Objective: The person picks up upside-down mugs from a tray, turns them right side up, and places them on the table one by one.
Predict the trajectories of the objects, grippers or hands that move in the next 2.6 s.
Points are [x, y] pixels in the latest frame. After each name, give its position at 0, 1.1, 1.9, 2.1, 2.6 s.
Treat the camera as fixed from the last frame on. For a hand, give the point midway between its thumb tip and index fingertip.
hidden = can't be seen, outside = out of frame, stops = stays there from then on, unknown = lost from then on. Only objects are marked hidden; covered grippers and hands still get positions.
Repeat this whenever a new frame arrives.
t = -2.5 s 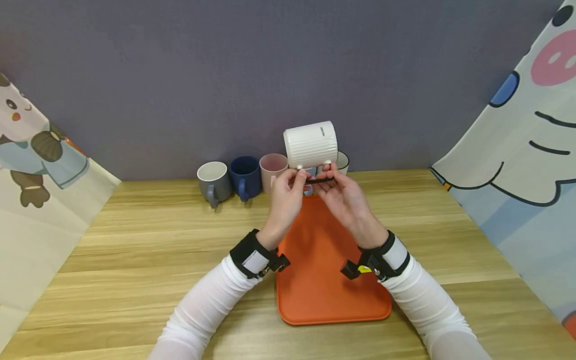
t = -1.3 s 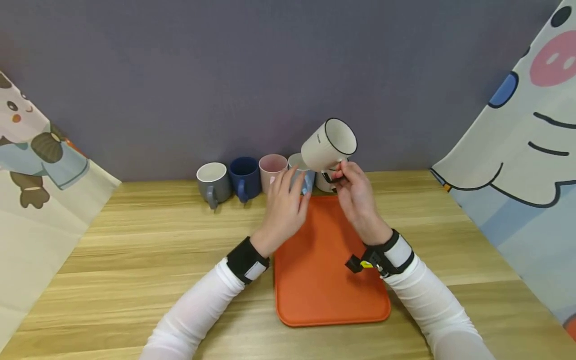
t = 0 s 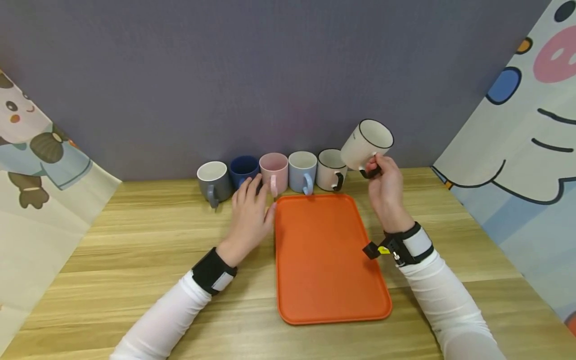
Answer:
white ribbed mug with black rim and handle: [366, 146] [375, 153] [368, 161] [366, 163] [365, 166]
left hand: [273, 194] [253, 197] [232, 200] [229, 200] [221, 197]
right hand: [383, 155] [388, 157] [380, 163] [378, 165] [374, 168]

